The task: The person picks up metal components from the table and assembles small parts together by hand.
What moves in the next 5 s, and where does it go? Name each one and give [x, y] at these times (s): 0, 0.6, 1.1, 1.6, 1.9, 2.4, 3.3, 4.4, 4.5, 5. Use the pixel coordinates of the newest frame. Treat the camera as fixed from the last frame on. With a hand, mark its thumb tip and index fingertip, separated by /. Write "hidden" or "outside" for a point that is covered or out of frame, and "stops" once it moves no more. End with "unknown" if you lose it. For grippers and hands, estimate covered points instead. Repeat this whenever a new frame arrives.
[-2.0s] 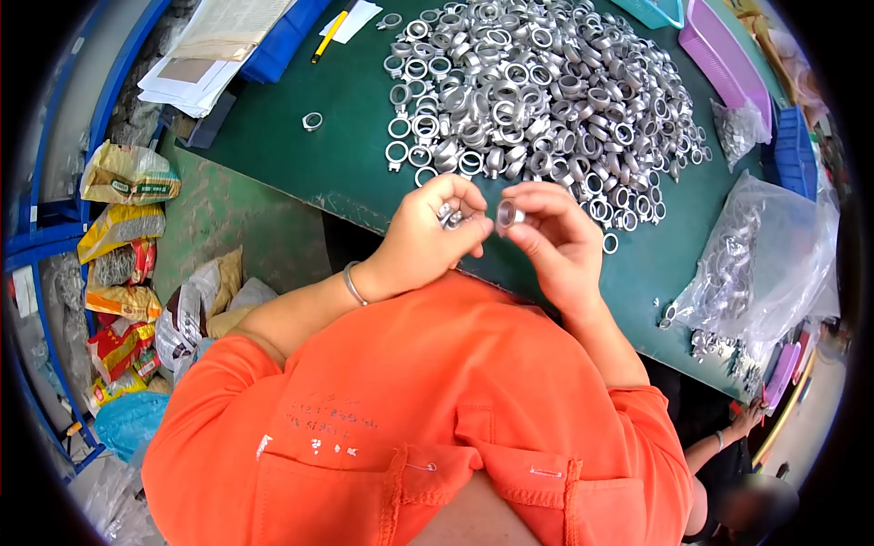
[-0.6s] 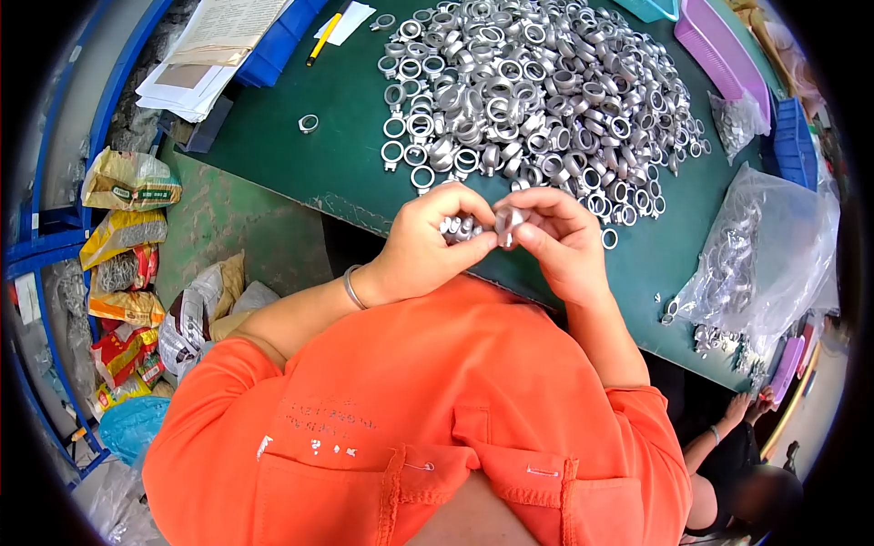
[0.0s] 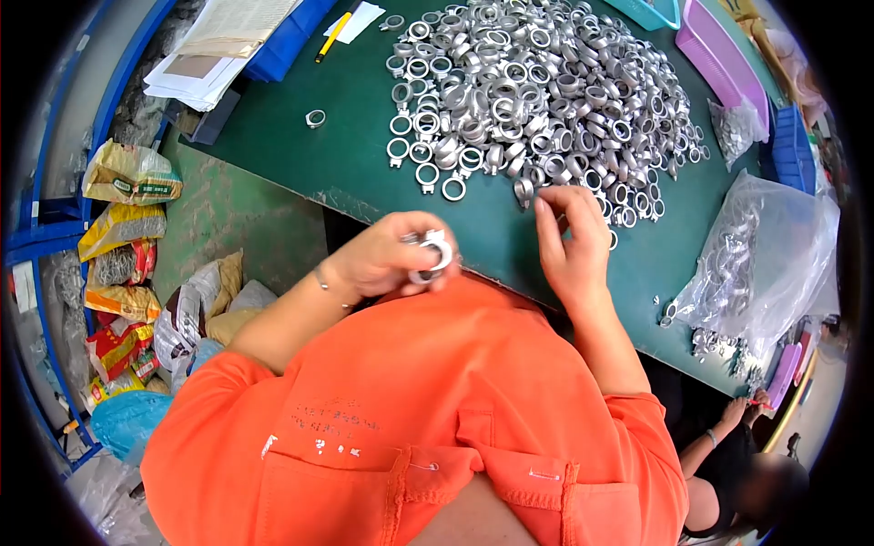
silver metal ring: [524, 192] [518, 217] [511, 232] [498, 229] [488, 225] [489, 230] hidden hidden hidden hidden
left hand: [435, 255]/[448, 250] [486, 167]/[508, 163] [426, 249]/[431, 242] [485, 231]/[490, 220] [478, 233]/[478, 221] [478, 237]/[482, 225] [423, 208]/[404, 154] [486, 230]/[487, 218] [492, 230]/[494, 221] [499, 223]/[507, 220]
right hand: [539, 207]/[545, 197] [508, 227]/[525, 225] [514, 252]/[515, 234] [504, 243]/[512, 235] [504, 232]/[503, 211] [500, 234]/[497, 217] [537, 122]/[533, 111] [512, 220]/[511, 200] [509, 228]/[521, 196] [518, 231]/[524, 195]

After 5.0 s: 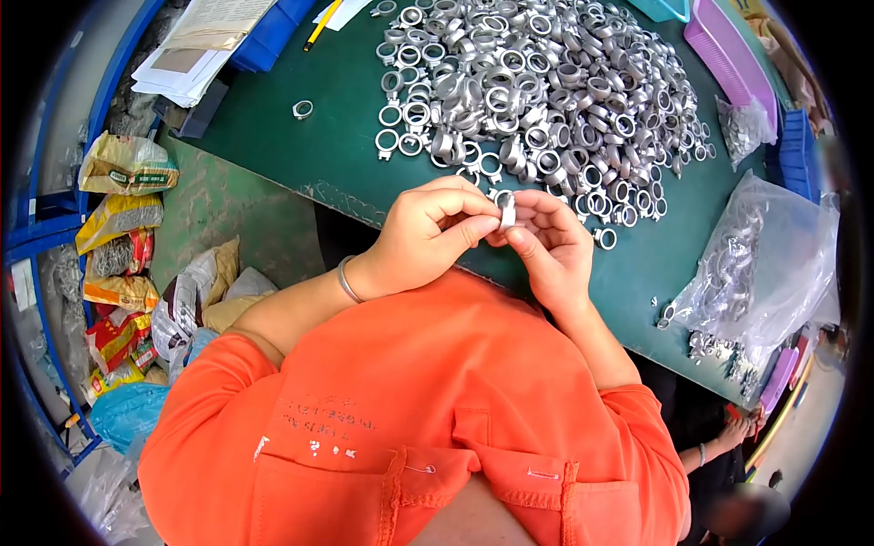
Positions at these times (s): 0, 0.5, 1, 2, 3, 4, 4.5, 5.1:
silver metal ring: hidden hidden [505, 202] [498, 221] hidden hidden hidden hidden
handful of metal rings: hidden hidden hidden [454, 227] [448, 217] [439, 230] [434, 236] [438, 221]
silver metal ring: hidden hidden hidden hidden [491, 180] [498, 221] [458, 215] hidden
left hand: [490, 223]/[498, 219] [487, 231]/[493, 224] [480, 211]/[493, 207] [484, 238]/[483, 230] [482, 229]/[481, 228] unknown
right hand: [511, 231]/[518, 193] [504, 235]/[507, 197] [493, 239]/[501, 220] [524, 214]/[513, 203] [496, 237]/[496, 224] [499, 236]/[519, 237] [512, 236]/[516, 227] [496, 239]/[509, 206]

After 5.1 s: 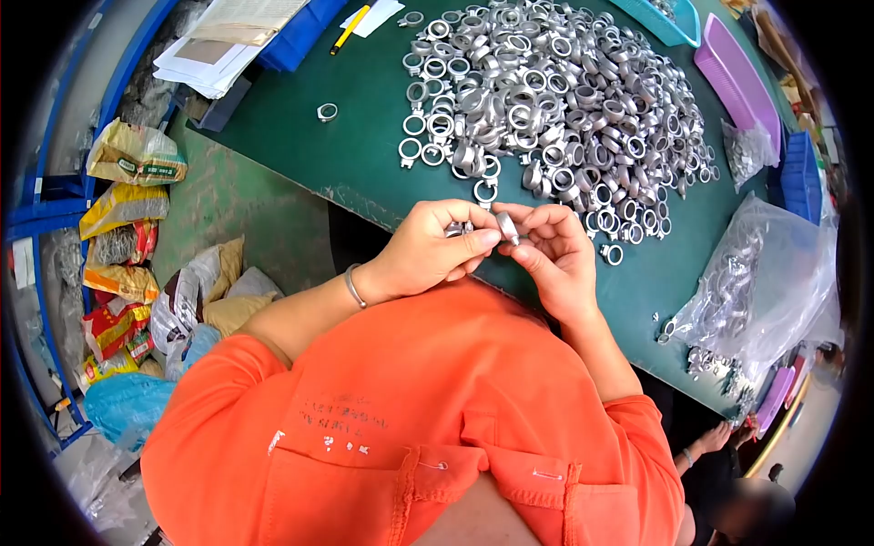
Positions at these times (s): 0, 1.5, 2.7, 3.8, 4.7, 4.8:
silver metal ring: [485, 191] [495, 230] hidden hidden hidden hidden
silver metal ring: hidden [523, 216] [502, 239] hidden hidden hidden
silver metal ring: hidden hidden hidden [526, 222] [510, 223] [477, 229]
left hand: [492, 234]/[501, 239] [487, 252]/[483, 242] [492, 241]/[503, 229] [457, 239]/[463, 230] [489, 207]/[515, 205] [484, 207]/[503, 210]
right hand: [514, 249]/[527, 219] [527, 230]/[527, 214] [518, 260]/[529, 262] [534, 243]/[529, 232] [537, 252]/[535, 247] [544, 222]/[539, 206]

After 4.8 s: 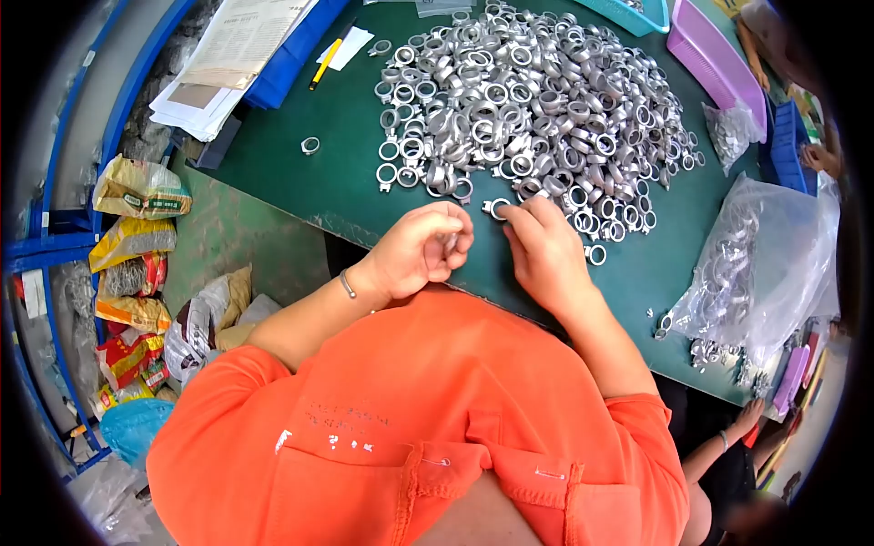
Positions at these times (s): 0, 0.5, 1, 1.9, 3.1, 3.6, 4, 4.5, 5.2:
silver metal ring: [500, 209] [483, 232] [476, 228] [432, 244] hidden hidden hidden hidden hidden
handful of metal rings: hidden hidden hidden [423, 252] [419, 242] [422, 244] [422, 249] [406, 262] [414, 242]
silver metal ring: hidden hidden hidden hidden [458, 205] [465, 225] [463, 229] hidden hidden
silver metal ring: hidden hidden hidden hidden hidden hidden hidden [435, 204] [453, 228]
left hand: [454, 222]/[473, 223] [473, 242]/[475, 242] [462, 229]/[470, 218] [439, 214]/[451, 225] [434, 221]/[440, 226] [455, 247]/[454, 240] [443, 234]/[454, 233] [416, 228]/[422, 233] [447, 245]/[446, 241]
right hand: [516, 230]/[508, 215] [490, 248]/[488, 243] [476, 242]/[481, 219] [473, 226]/[463, 231] [461, 217]/[462, 213] [475, 233]/[480, 200] [464, 250]/[486, 209] [445, 214]/[447, 205] [462, 241]/[475, 215]

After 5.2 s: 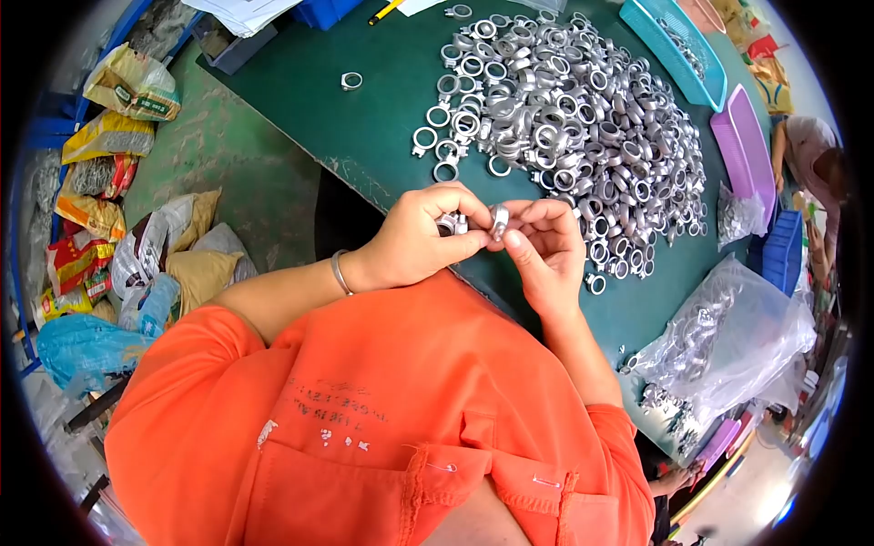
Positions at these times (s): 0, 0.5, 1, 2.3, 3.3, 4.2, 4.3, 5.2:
handful of metal rings: [452, 224] [411, 249] hidden hidden hidden hidden hidden hidden
silver metal ring: hidden hidden [465, 210] [435, 213] hidden hidden hidden hidden
silver metal ring: hidden hidden hidden hidden [505, 227] [468, 208] [465, 212] hidden
silver metal ring: hidden hidden hidden hidden [511, 211] [513, 221] [513, 223] [510, 230]
left hand: [486, 238]/[486, 233] [417, 222]/[438, 226] [452, 185]/[469, 196] [413, 178]/[447, 186] [493, 227]/[490, 231] [467, 203]/[485, 192] [465, 205]/[483, 190] [502, 245]/[500, 230]
right hand: [503, 238]/[525, 217] [484, 219]/[476, 207] [469, 228]/[475, 216] [461, 212]/[464, 199] [498, 238]/[526, 212] [507, 238]/[519, 237] stops

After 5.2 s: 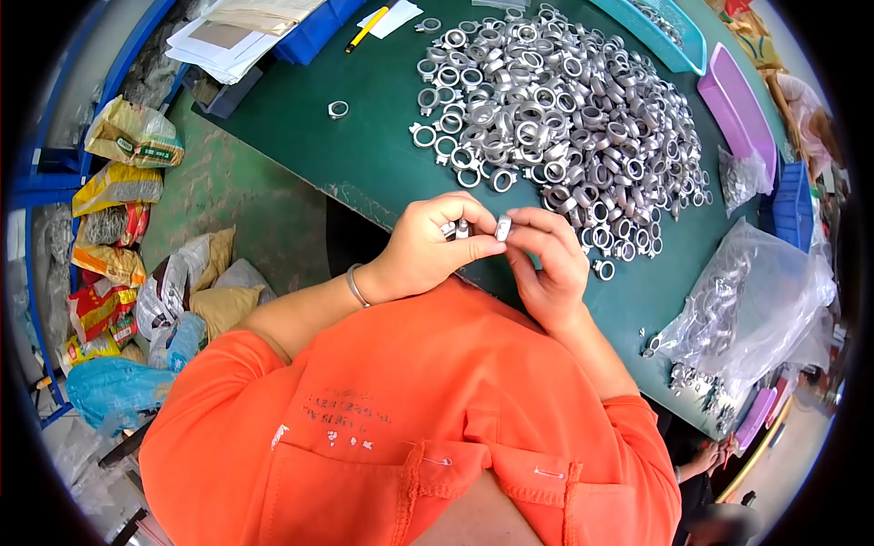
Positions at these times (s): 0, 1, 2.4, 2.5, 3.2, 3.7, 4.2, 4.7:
handful of metal rings: [455, 229] [442, 210] [456, 233] [456, 234] [442, 219] [447, 214] [462, 204] [467, 217]
silver metal ring: hidden [491, 213] [502, 231] [501, 231] [631, 90] hidden hidden hidden
left hand: [497, 243]/[493, 230] [467, 209]/[471, 209] [487, 245]/[487, 228] [486, 246]/[486, 229] [481, 227]/[479, 220] [481, 220]/[481, 218] [499, 213]/[498, 208] [498, 227]/[503, 217]
right hand: [508, 239]/[510, 228] [498, 229]/[498, 217] [507, 238]/[519, 236] [504, 240]/[515, 237] [636, 91]/[626, 89] [535, 149]/[555, 150] [512, 223]/[513, 209] [517, 226]/[534, 215]

